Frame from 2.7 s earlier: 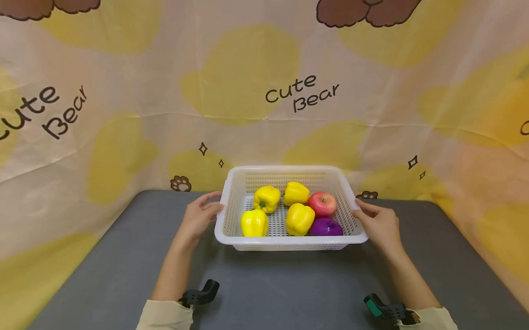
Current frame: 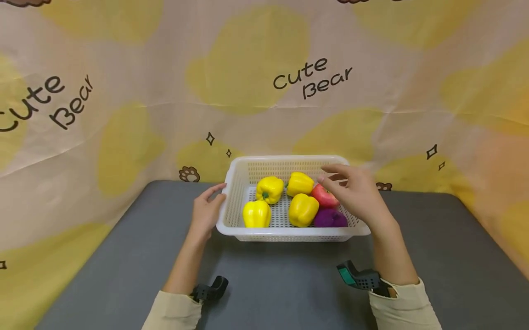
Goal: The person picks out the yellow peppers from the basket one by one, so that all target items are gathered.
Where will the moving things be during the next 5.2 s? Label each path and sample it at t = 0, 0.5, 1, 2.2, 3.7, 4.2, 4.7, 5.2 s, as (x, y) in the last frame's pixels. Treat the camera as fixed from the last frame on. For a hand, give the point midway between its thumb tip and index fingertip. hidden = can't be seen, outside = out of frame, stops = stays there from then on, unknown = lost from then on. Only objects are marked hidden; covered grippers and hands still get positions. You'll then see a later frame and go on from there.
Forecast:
right hand: (317, 175) (305, 192) (300, 204) (294, 207) (292, 207) (290, 212) (288, 212) (289, 200)

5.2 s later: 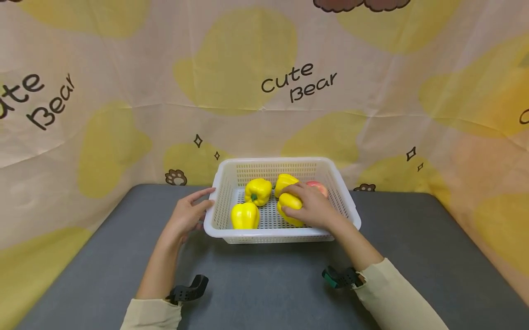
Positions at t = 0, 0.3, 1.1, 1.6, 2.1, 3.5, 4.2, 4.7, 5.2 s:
yellow bell pepper: (292, 208) (306, 198) (368, 173) (360, 183) (361, 186) (366, 193) (366, 205) (364, 204) (363, 200)
right hand: (278, 201) (295, 186) (369, 157) (357, 170) (356, 174) (359, 187) (355, 201) (353, 197) (356, 194)

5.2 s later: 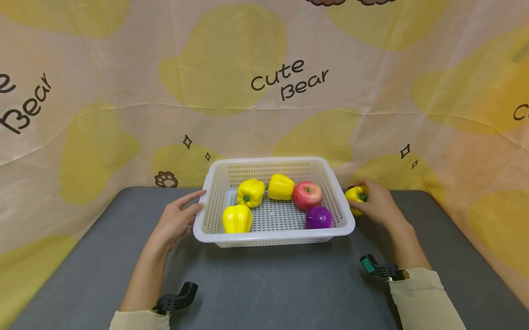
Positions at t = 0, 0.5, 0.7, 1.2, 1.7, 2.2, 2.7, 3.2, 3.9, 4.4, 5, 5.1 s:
right hand: (350, 194) (351, 194) (353, 193) (353, 195) (349, 192) (349, 191) (348, 183) (335, 179) (310, 184) (286, 181) (270, 183) (269, 185)

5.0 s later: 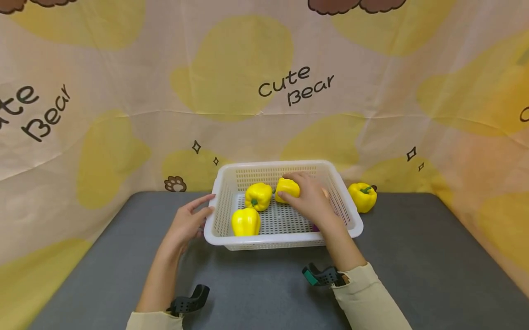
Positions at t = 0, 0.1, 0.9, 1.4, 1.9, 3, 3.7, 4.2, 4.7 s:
yellow bell pepper: (288, 191) (287, 190) (285, 189) (283, 191) (278, 201) (294, 195) (336, 194) (362, 193) (363, 194)
right hand: (278, 186) (277, 188) (277, 187) (274, 190) (270, 198) (287, 192) (328, 191) (357, 189) (356, 187)

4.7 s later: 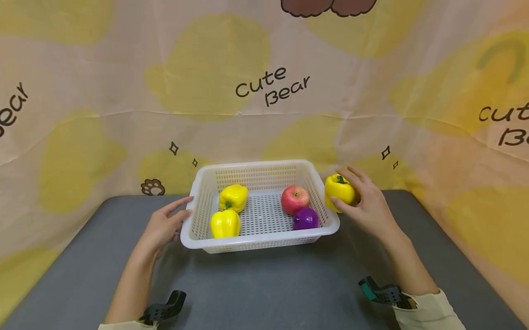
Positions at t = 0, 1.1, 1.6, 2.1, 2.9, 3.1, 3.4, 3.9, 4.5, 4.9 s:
yellow bell pepper: (341, 192) (372, 180) (375, 182) (375, 185) (369, 191) (368, 192) (367, 194) (366, 197) stops
right hand: (332, 185) (364, 176) (369, 176) (368, 179) (362, 186) (361, 188) (360, 189) (358, 192) (357, 197) (357, 197)

